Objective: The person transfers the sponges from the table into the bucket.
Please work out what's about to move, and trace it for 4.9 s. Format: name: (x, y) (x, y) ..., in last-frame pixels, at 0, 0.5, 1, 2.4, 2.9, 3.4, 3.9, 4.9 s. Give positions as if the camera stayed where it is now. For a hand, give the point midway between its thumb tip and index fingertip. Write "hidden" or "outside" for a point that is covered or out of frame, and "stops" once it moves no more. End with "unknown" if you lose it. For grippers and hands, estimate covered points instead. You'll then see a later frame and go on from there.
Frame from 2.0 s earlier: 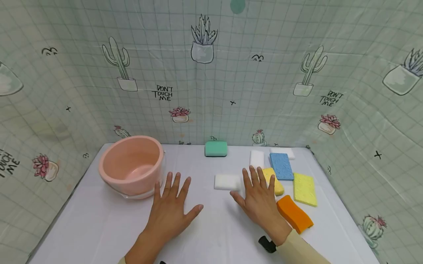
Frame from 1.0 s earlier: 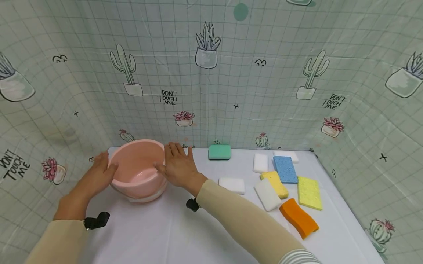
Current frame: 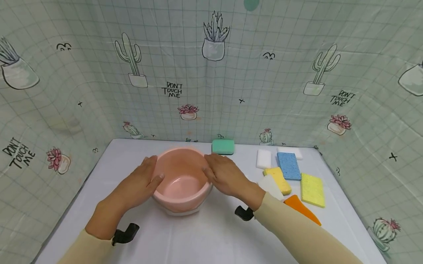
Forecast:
pink plastic bucket: (182, 180) (200, 191) (210, 186) stops
white sponge: (238, 180) (238, 180) (238, 180) (244, 152) (224, 147) (209, 169) (207, 176) (208, 194)
left hand: (162, 164) (179, 172) (182, 171) (190, 169) stops
right hand: (205, 161) (226, 170) (245, 167) (253, 157) (236, 151) (220, 171) (218, 177) (228, 165)

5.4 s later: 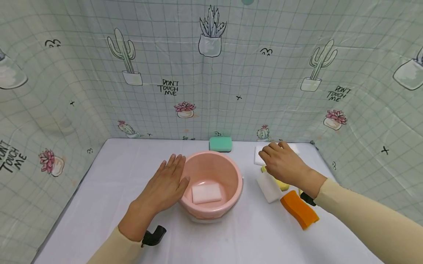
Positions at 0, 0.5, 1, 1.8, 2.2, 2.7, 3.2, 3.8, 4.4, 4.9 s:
white sponge: (268, 187) (270, 190) (266, 187) (260, 164) (257, 157) (251, 147) (222, 153) (207, 171) (205, 189) (204, 190)
right hand: (266, 160) (265, 179) (266, 177) (267, 162) (264, 159) (260, 150) (233, 155) (217, 172) (215, 176) (217, 172)

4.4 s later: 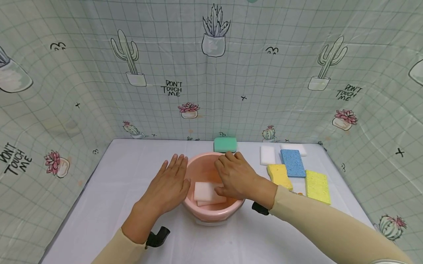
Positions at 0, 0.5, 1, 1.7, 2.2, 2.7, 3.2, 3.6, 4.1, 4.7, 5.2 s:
white sponge: (268, 155) (268, 155) (268, 155) (268, 155) (264, 157) (258, 154) (251, 150) (248, 148) (249, 146) (245, 145) (228, 150)
right hand: (218, 178) (221, 174) (251, 147) (274, 144) (269, 151) (264, 149) (258, 151) (257, 149) (259, 148) (256, 147) (239, 152)

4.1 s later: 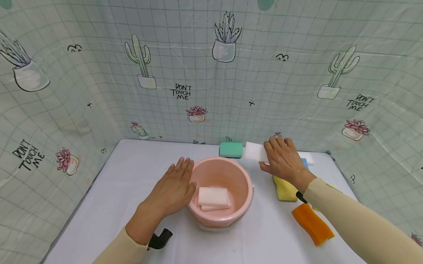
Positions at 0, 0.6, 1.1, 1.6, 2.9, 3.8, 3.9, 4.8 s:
white sponge: (256, 153) (253, 151) (235, 155) (218, 172) (215, 191) stops
right hand: (265, 154) (263, 153) (245, 157) (228, 174) (225, 177) (242, 165) (250, 160) (314, 151)

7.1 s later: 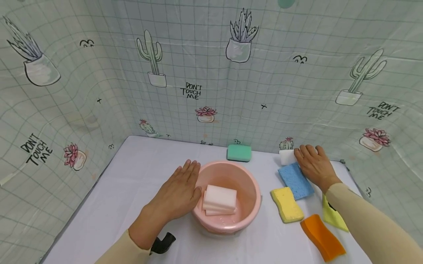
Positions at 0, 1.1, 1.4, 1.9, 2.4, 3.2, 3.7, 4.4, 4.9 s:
white sponge: (291, 157) (264, 150) (255, 151) (232, 167) (224, 179) (223, 192) stops
right hand: (299, 154) (276, 150) (268, 152) (246, 168) (236, 180) (234, 183) (243, 177) (277, 160) (272, 153)

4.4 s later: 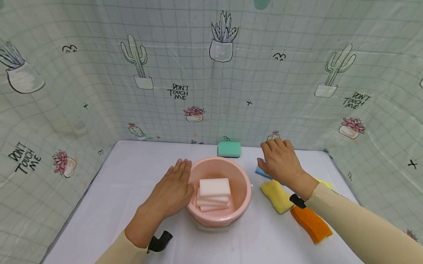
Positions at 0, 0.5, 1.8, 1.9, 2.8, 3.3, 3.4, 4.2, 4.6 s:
green sponge: (229, 149) (229, 149) (227, 149) (227, 148) (247, 144) (240, 147) (237, 148) (216, 181) (215, 207)
right hand: (263, 154) (259, 147) (236, 148) (238, 149) (257, 148) (252, 150) (249, 152) (227, 181) (226, 185)

